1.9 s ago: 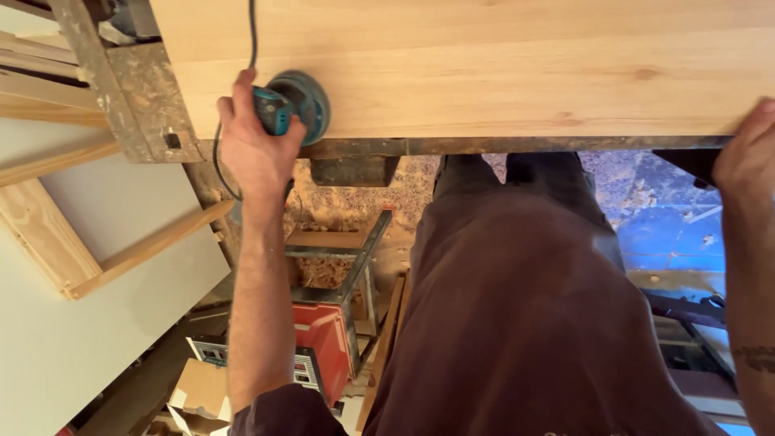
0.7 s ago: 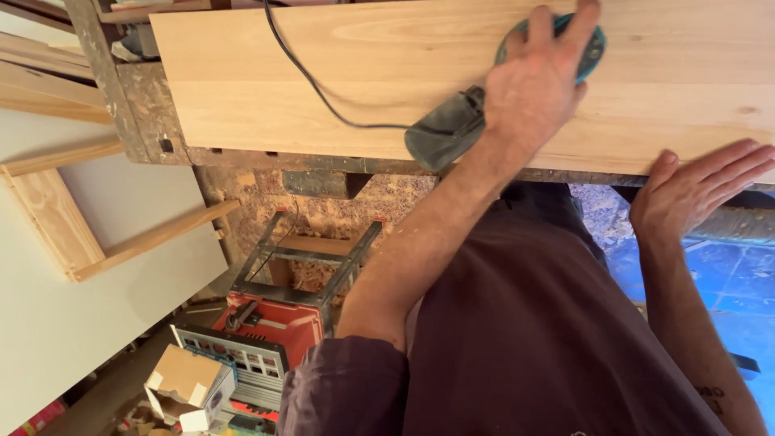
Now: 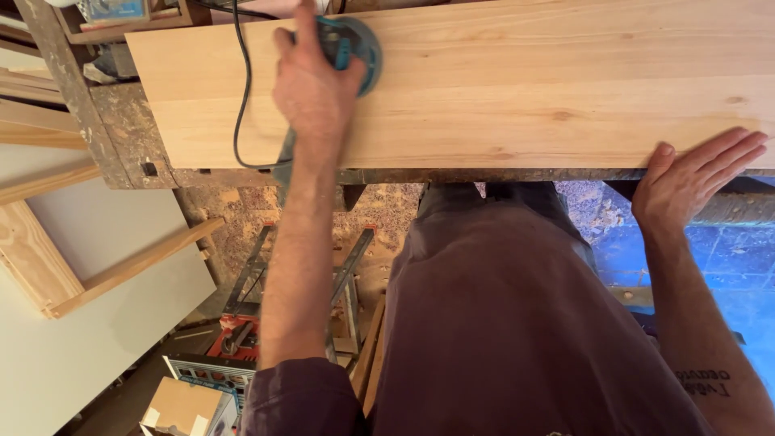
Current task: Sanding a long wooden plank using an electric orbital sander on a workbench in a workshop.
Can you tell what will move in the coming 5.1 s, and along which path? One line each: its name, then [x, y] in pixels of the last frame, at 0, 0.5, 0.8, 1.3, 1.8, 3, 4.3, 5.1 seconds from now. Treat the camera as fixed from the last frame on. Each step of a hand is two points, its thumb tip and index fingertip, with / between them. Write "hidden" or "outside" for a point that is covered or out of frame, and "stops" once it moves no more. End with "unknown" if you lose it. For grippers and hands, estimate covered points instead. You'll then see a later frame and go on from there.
teal electric orbital sander: [339, 58] [386, 32] [482, 29] [513, 51] [451, 122] [496, 96] [407, 67] [573, 71]
long light wooden plank: [521, 85] [521, 85] [521, 85] [521, 85] [521, 118] [547, 129] stops
left hand: [359, 64]/[310, 7] [403, 46]/outside [505, 53]/outside [530, 79]/[521, 2] [466, 148]/[444, 95] [511, 143]/[481, 76] [426, 111]/[392, 51] [568, 125]/[554, 62]
right hand: [668, 145]/[741, 134] [668, 142]/[743, 131] [679, 143]/[756, 131] [650, 46]/outside [611, 60]/[614, 30] [517, 95]/[517, 63] [409, 73]/[418, 34] [600, 69]/[607, 49]

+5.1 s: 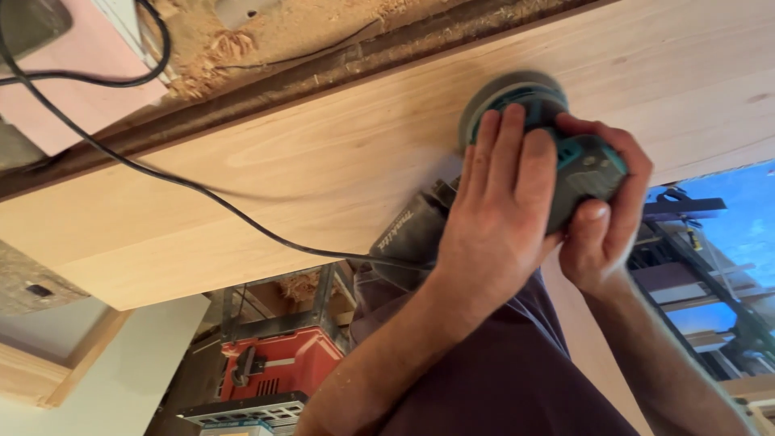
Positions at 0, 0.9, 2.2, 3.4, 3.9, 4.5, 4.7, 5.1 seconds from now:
teal electric orbital sander: [542, 157] [363, 219] [312, 254] [704, 236] [365, 346] [160, 419] [147, 427] [111, 422]
left hand: [545, 205]/[511, 138] [412, 247]/[344, 190] [360, 270]/[270, 216] [685, 249]/[719, 197] [402, 349]/[359, 318] [212, 416]/[143, 410] [192, 421]/[105, 419] [144, 414]/[75, 426]
right hand: [596, 210]/[595, 130] [384, 265]/[386, 177] [319, 295]/[312, 237] outside [379, 391]/[389, 362] outside/[154, 417] outside/[149, 417] [360, 328]/[308, 330]

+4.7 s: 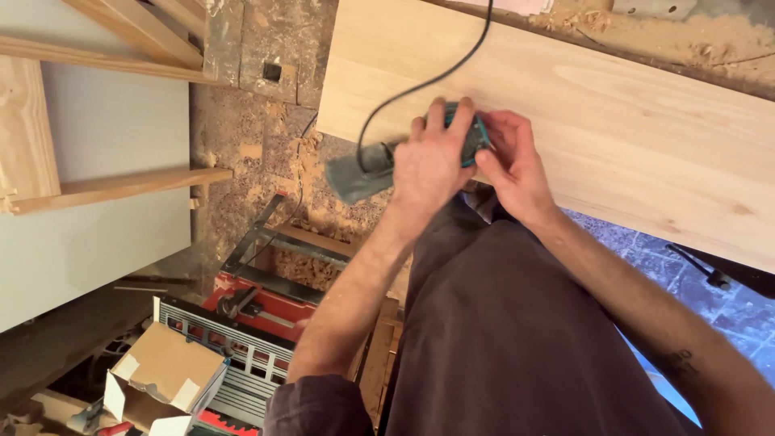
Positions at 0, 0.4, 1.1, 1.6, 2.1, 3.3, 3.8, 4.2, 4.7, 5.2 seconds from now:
teal electric orbital sander: [463, 136] [370, 138] [430, 157] [306, 133] [122, 66] hidden [174, 205] [409, 133] [414, 80] outside
long light wooden plank: [605, 139] [605, 139] [605, 139] [605, 139] [616, 186] [691, 170] [683, 150] [672, 137] [632, 100] [632, 100]
left hand: [476, 167]/[471, 93] [387, 157]/[360, 112] [443, 166]/[413, 119] [328, 136]/[284, 97] [142, 78]/[58, 10] unknown
right hand: [490, 151]/[511, 113] [582, 220]/[586, 173] [601, 220]/[585, 177] [585, 203]/[582, 160] [673, 245]/[642, 184] [732, 87]/[760, 126] [729, 80]/[754, 84] [726, 65]/[743, 58] [644, 43]/[697, 10] [645, 32]/outside

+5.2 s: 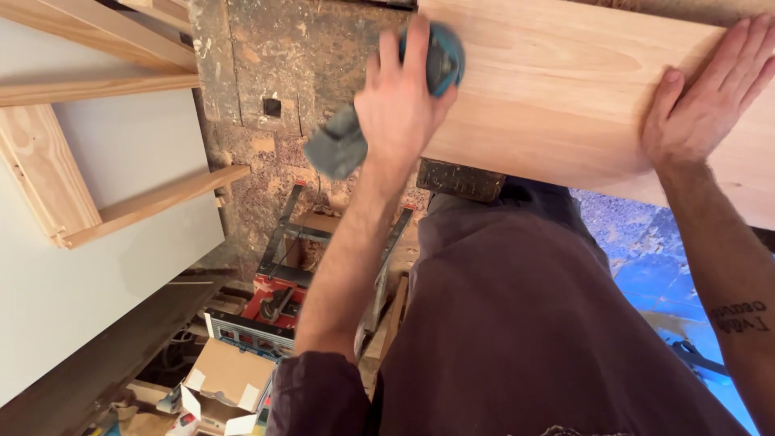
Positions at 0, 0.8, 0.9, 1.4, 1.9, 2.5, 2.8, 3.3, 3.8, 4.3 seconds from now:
teal electric orbital sander: [429, 61] [436, 92] [425, 115] [412, 91] [468, 33] [432, 147] [422, 139] [464, 44] [502, 51] [498, 48]
left hand: [450, 87]/[421, 20] [456, 121]/[435, 56] [442, 146]/[421, 88] [432, 117]/[405, 56] [497, 23]/[462, 14] [447, 177]/[430, 126] [436, 154]/[413, 109] [477, 42]/outside [519, 64]/[495, 29] [512, 45]/[481, 31]
right hand: [678, 67]/[746, 23] [680, 63]/[747, 19] [675, 64]/[742, 19] [666, 73]/[733, 27] [675, 76]/[743, 32] [689, 76]/[757, 27] [689, 77]/[753, 30] [683, 81]/[745, 39] stops

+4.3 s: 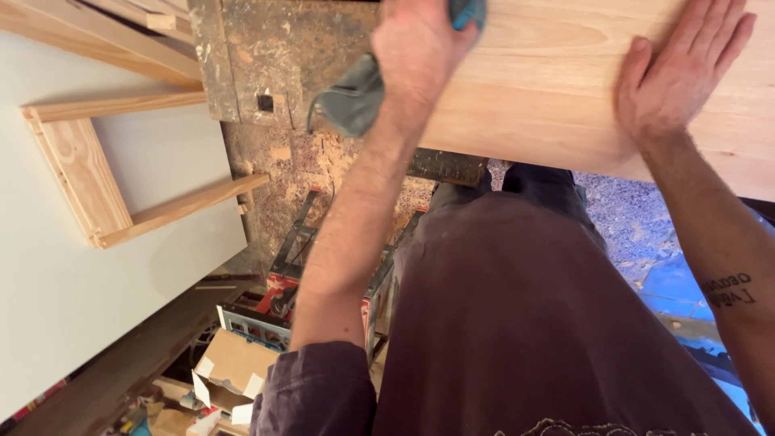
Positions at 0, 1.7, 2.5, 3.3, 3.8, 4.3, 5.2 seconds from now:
teal electric orbital sander: [453, 17] [452, 21] [417, 132] [494, 134] [362, 150] [368, 150] [551, 120]
left hand: [467, 13]/[434, 2] [476, 15]/[446, 0] [429, 171]/[426, 116] [487, 185]/[482, 100] [290, 219]/[267, 204] [80, 212]/[91, 213] [481, 185]/[502, 113]
right hand: [642, 36]/outside [630, 40]/outside [424, 108]/[409, 92] [521, 119]/[498, 98] [375, 121]/[373, 122] [387, 124]/[384, 123] [609, 96]/[579, 91]

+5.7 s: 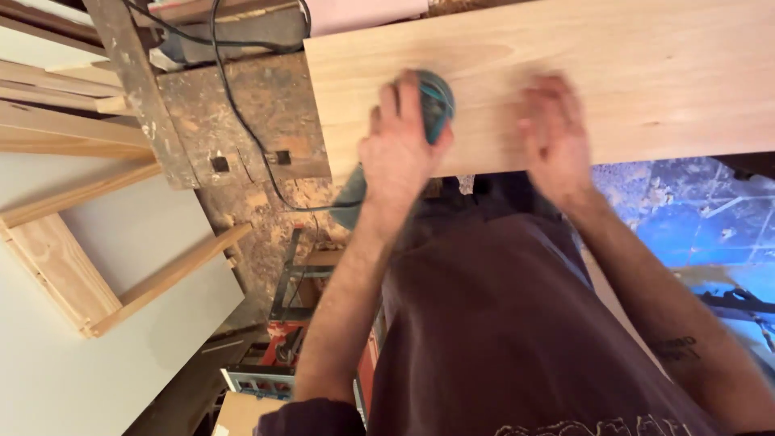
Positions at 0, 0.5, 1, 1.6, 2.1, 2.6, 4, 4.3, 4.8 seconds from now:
teal electric orbital sander: [424, 109] [437, 51] [630, 36] [558, 28] [336, 55] [376, 36] [447, 51] [331, 68] [385, 74]
left hand: [447, 134]/[411, 80] [454, 55]/[410, 2] [642, 44]/outside [570, 47]/outside [353, 60]/[293, 19] [398, 49]/outside [470, 72]/outside [356, 77]/[295, 26] [408, 84]/[353, 36]
right hand: [527, 126]/[521, 103] [696, 141]/[751, 105] [715, 152]/outside [699, 142]/[752, 107] [676, 139]/[724, 105] [665, 143]/[715, 110] [671, 144]/[722, 110] [662, 144]/[711, 110] [664, 140]/[713, 108]

